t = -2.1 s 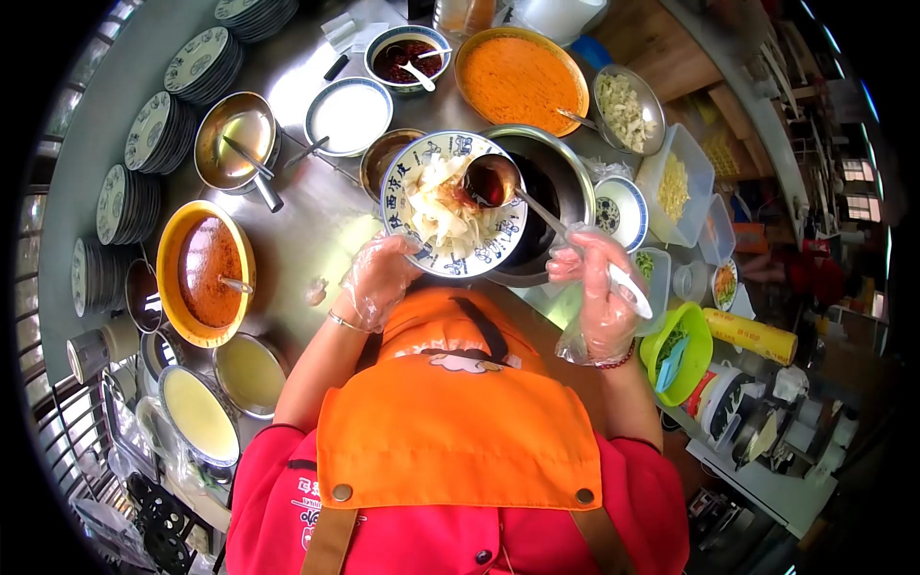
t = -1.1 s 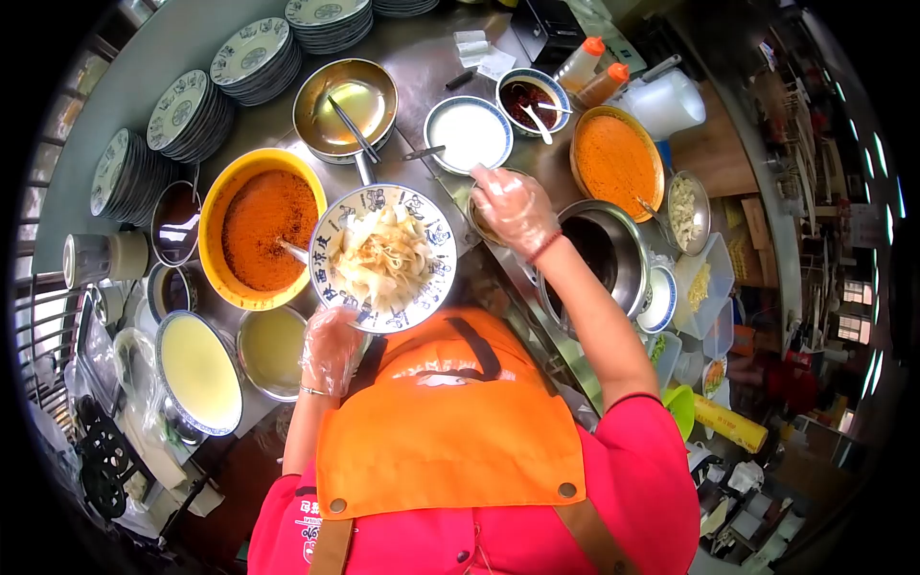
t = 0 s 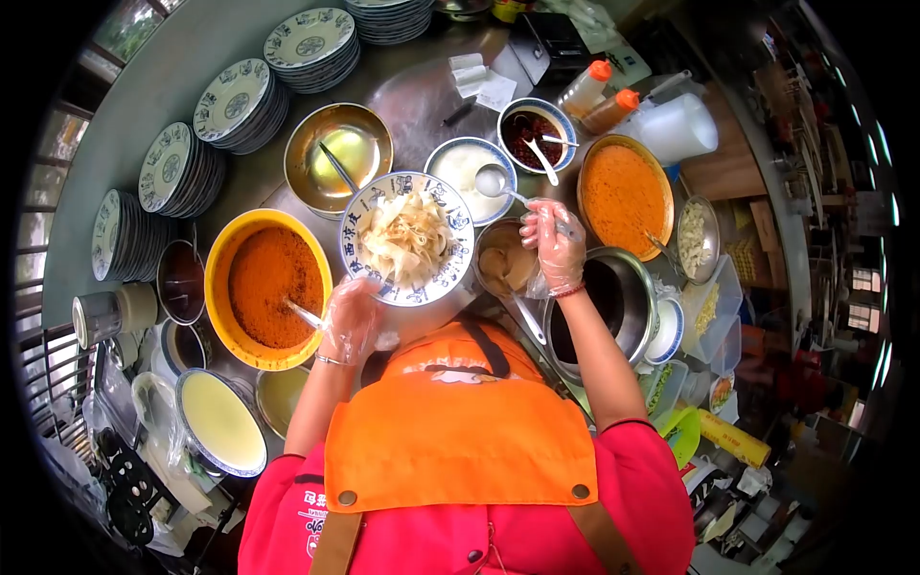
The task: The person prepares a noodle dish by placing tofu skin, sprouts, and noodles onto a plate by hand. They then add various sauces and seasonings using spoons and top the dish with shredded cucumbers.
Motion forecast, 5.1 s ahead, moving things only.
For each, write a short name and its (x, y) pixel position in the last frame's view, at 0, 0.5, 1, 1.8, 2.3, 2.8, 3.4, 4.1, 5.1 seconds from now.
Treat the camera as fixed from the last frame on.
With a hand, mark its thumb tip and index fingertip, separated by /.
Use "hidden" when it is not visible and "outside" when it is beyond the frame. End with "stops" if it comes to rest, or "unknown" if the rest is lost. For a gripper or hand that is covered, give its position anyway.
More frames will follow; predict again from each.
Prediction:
blue-patterned plate of noodles: (407, 239) (426, 218) (405, 217) (423, 216) (434, 211) (467, 188) (462, 192) (474, 178) (505, 209)
small steel ladle: (515, 194) (466, 212) (480, 198) (485, 230) stops
white soup spoon: (540, 158) (540, 158) (540, 158) (541, 135) (549, 138) (562, 149) (554, 153) (543, 153) (543, 137)
steel chili-oil ladle: (658, 244) (658, 244) (658, 244) (658, 244) (658, 244) (658, 244) (658, 244) (658, 244) (653, 219)
left hand: (365, 282)/(376, 270) (382, 255)/(396, 247) (370, 264)/(375, 252) (380, 259)/(387, 246) (386, 247)/(394, 242) (419, 217)/(422, 216) (417, 221)/(421, 222) (427, 208)/(437, 197) (449, 230)/(454, 233)
right hand: (545, 208)/(532, 208) (490, 273)/(482, 259) (495, 220)/(488, 211) (557, 145)/(554, 139) (566, 161)/(566, 147) (583, 178)/(582, 161) (580, 180)/(578, 169) (560, 177)/(564, 162) (665, 209)/(657, 203)

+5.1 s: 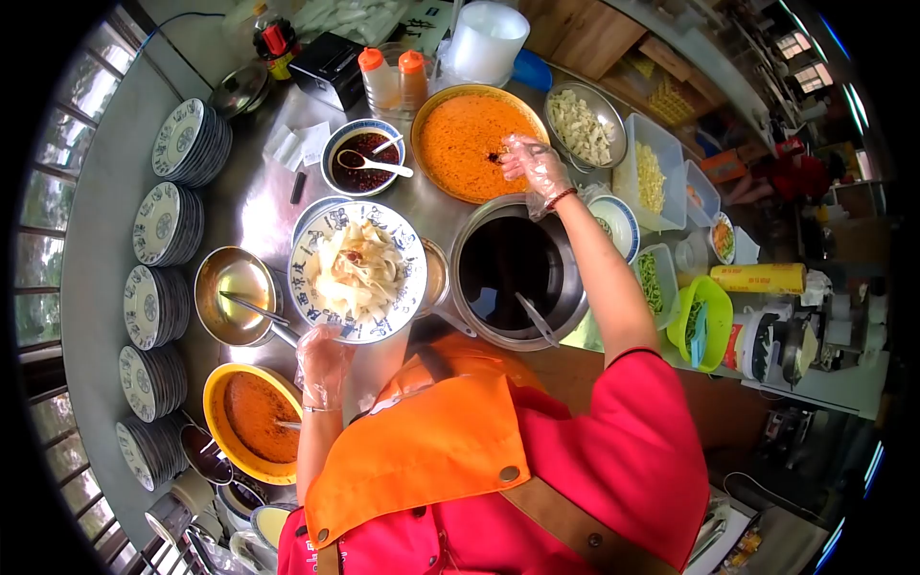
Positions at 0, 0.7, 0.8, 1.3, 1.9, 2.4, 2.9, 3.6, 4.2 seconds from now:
blue-patterned plate of noodles: (356, 272) (396, 222) (400, 218) (423, 193) (414, 197) (339, 304) (365, 359) (365, 371) (358, 371)
steel chili-oil ladle: (515, 158) (519, 152) (520, 153) (514, 155) (498, 140) (499, 164) (532, 184) stops
left hand: (325, 325)/(330, 324) (364, 268)/(373, 248) (366, 264)/(377, 242) (394, 232)/(406, 214) (379, 244)/(389, 232) (328, 372)/(331, 343) (371, 415)/(365, 387) (385, 409)/(371, 392) (355, 382)/(342, 367)
right hand: (514, 142)/(505, 141) (558, 143)/(547, 143) (559, 144)/(550, 144) (570, 160)/(549, 153) (573, 154)/(551, 147) (507, 180)/(507, 167) (541, 214)/(539, 201) (436, 161)/(430, 153) (391, 132)/(393, 130)

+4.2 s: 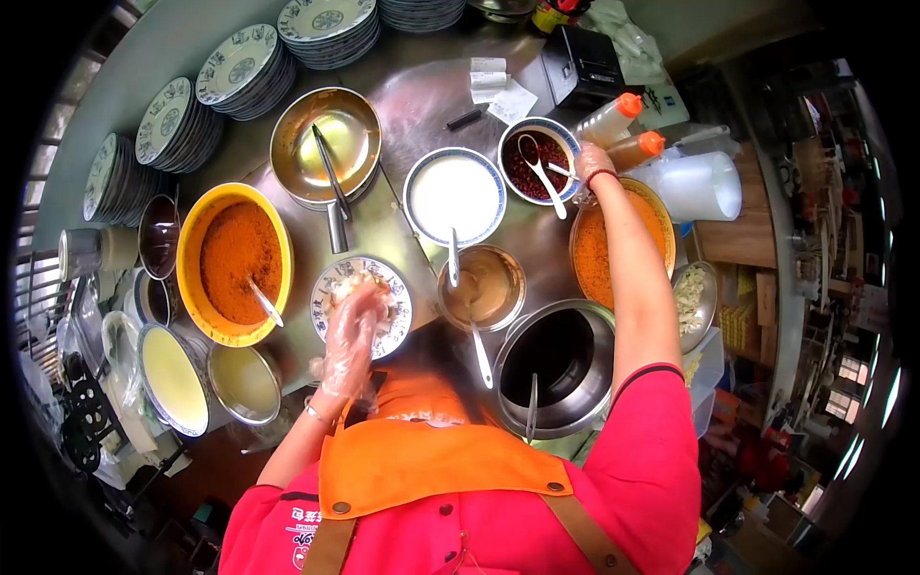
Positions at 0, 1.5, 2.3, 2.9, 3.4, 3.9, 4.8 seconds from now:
small steel ladle: (453, 256) (406, 263) (415, 246) stops
steel chili-oil ladle: (622, 295) (622, 295) (622, 295) (618, 289) (608, 270) (593, 260) (633, 265)
blue-rimmed bowl of dark chili: (540, 161) (484, 132) stops
blue-rimmed bowl of white liquid: (454, 198) (413, 204) (419, 197) stops
yellow basin of orange chili oil: (622, 244) (622, 244) (617, 237) (608, 222) (591, 203) (580, 189) (580, 184)
left hand: (369, 314)/(369, 290) (369, 239)/(366, 211) (572, 243)/(568, 220) (566, 225)/(568, 201) (539, 212)/(543, 191) (521, 202)/(529, 175) (504, 281)/(513, 263)
right hand: (577, 152)/(576, 151) (532, 194)/(533, 195) (654, 291)/(651, 286) (642, 282)/(642, 281) (631, 267)/(628, 260) (613, 259)/(610, 251) (648, 337)/(647, 332)

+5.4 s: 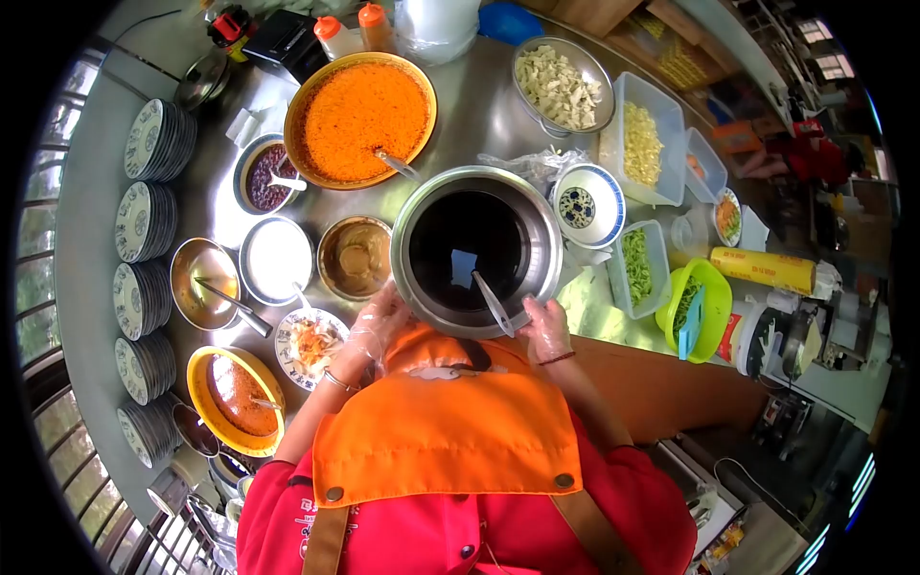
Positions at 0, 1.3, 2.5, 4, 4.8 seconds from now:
steel dark-sauce ladle: (492, 302) (527, 222) stops
small steel ladle: (302, 298) hidden (305, 312) (434, 335) (454, 320)
blue-rimmed bowl of white liquid: (276, 259) (276, 259) (276, 274) (403, 276) (415, 274)
steel basin of dark sauce: (476, 252) (503, 176) stops
steel pot of sesame paste: (356, 257) (356, 257) (374, 264) (317, 249) (317, 249)
steel bowl of tofu pieces: (562, 86) (562, 86) (562, 86) (562, 86) (549, 71)
left hand: (411, 305)/(409, 276) (285, 283)/(269, 265) (273, 310)/(275, 295) (395, 326)/(395, 301) (418, 320)/(401, 294)
right hand: (528, 298)/(526, 300) (541, 276)/(532, 283) (412, 276)/(409, 271) (572, 237)/(557, 241) (572, 107)/(569, 98)

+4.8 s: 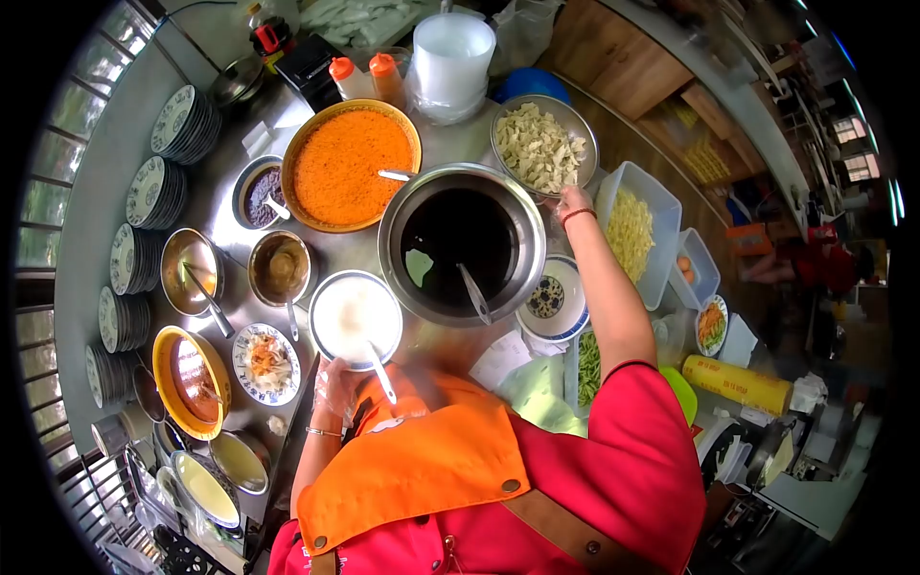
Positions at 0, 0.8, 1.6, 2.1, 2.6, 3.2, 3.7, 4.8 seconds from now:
blue-patterned plate of noodles: (266, 364) (266, 364) (266, 364) (266, 364) (267, 357) (297, 378) (478, 422) (577, 395)
small steel ladle: (381, 372) (384, 354) (387, 345) stops
blue-rimmed bowl of white liquid: (355, 321) (360, 305) (364, 294) (368, 284) stops
handful of shredded cucumber: hidden hidden hidden hidden hidden hidden (593, 371) (617, 398)
left hand: (347, 363)/(341, 335) (353, 345)/(349, 321) (354, 334)/(344, 309) (329, 393)/(332, 378) (286, 387)/(281, 368) (301, 424)/(297, 405) (439, 456)/(448, 451) (535, 417)/(545, 390)
right hand: (560, 186)/(561, 176) (525, 230)/(531, 217) (538, 234)/(546, 221) (572, 276)/(580, 256) (476, 385)/(476, 373) (583, 386)/(601, 367) (588, 387)/(588, 374) (609, 405)/(624, 387)

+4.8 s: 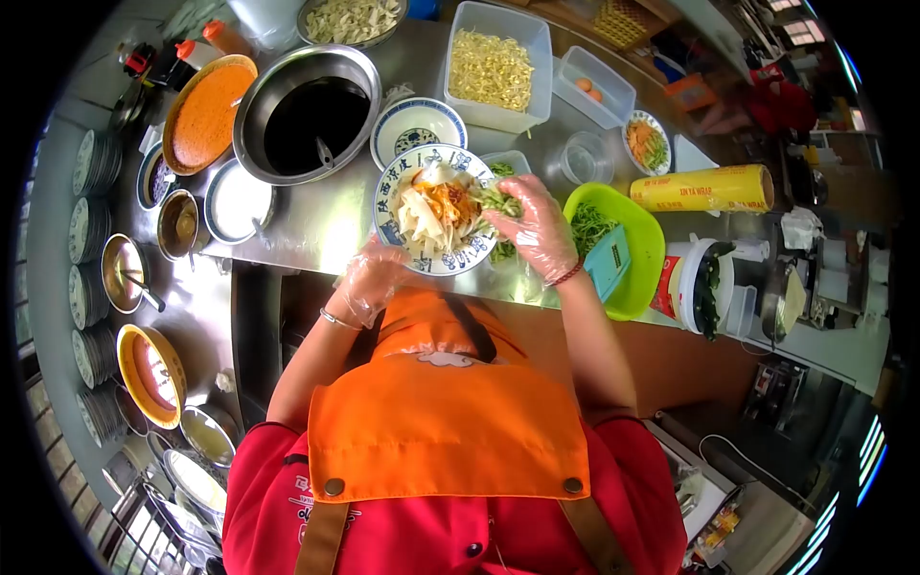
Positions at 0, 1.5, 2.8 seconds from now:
blue-patterned plate of noodles: (437, 210) (708, 387) (744, 223)
handful of shredded cucumber: (497, 201) (703, 375) (743, 219)
left hand: (401, 255)/(412, 225) (674, 393)/(680, 392) (611, 419)/(606, 419)
right hand: (491, 214)/(501, 185) (701, 403)/(693, 389) (744, 232)/(736, 222)

